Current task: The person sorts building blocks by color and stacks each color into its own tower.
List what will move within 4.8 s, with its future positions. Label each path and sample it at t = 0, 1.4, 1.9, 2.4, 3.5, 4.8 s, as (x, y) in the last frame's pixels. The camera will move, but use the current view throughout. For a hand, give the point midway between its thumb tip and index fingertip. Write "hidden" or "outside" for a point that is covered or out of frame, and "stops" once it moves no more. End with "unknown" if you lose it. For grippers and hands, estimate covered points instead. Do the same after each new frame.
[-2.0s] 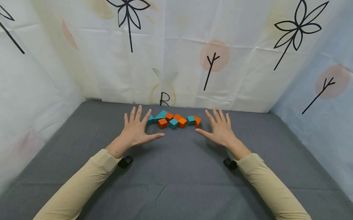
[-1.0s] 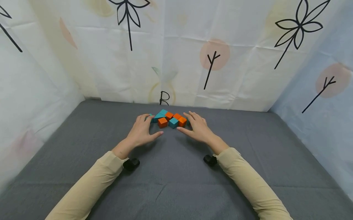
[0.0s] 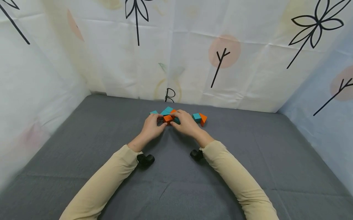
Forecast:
orange cube: (168, 119) (165, 123) (161, 126) (155, 130) (150, 136) (150, 136)
left hand: (164, 120) (162, 123) (158, 127) (151, 130) (146, 136) (146, 136)
right hand: (169, 119) (165, 123) (162, 126) (155, 131) (150, 137) (168, 125)

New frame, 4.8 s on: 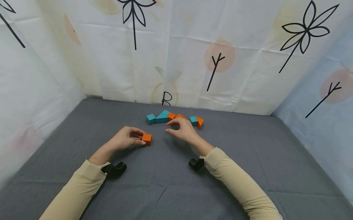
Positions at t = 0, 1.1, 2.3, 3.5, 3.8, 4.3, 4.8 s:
orange cube: (179, 116) (179, 117) (179, 116) (177, 116) (172, 120) (162, 125) (157, 128)
right hand: (165, 128) (178, 116) (178, 116) (176, 115) (172, 119) (162, 124) (155, 127)

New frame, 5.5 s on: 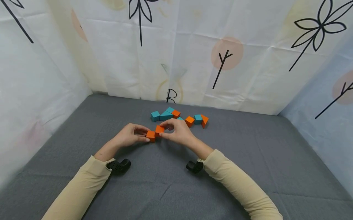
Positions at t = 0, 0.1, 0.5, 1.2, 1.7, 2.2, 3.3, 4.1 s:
right hand: (158, 131) (158, 132) (158, 135) (158, 137) (159, 133) (169, 122) (175, 113) (175, 113)

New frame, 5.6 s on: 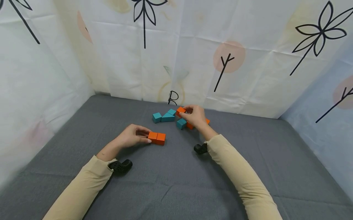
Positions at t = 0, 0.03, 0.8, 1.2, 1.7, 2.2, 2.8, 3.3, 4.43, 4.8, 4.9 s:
orange cube: (180, 112) (180, 112) (176, 117) (173, 119) (166, 123) (160, 126) (154, 130) (152, 133) stops
right hand: (181, 112) (181, 112) (176, 116) (173, 118) (166, 121) (159, 125) (154, 129) (152, 131) (163, 127) (170, 125) (171, 124)

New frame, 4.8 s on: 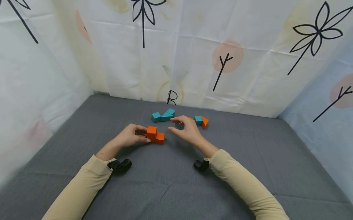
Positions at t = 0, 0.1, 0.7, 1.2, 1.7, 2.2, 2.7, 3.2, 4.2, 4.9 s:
orange cube: (192, 120) (192, 120) (192, 120) (190, 123) (190, 123) (187, 126) (186, 127) (185, 126) (176, 129) (168, 132)
right hand: (169, 125) (171, 124) (179, 122) (183, 123) (184, 123) (186, 126) (185, 127) (185, 126) (176, 129) (168, 132)

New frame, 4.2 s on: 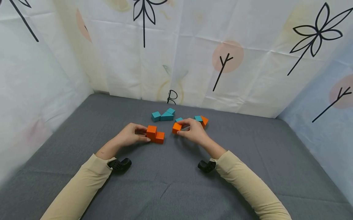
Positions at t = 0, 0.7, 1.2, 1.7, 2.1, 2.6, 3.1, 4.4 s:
orange cube: (176, 128) (169, 131) (164, 132) (161, 132) stops
right hand: (176, 128) (168, 132) (163, 133) (160, 132) (159, 132) (159, 131) (161, 131) (190, 120)

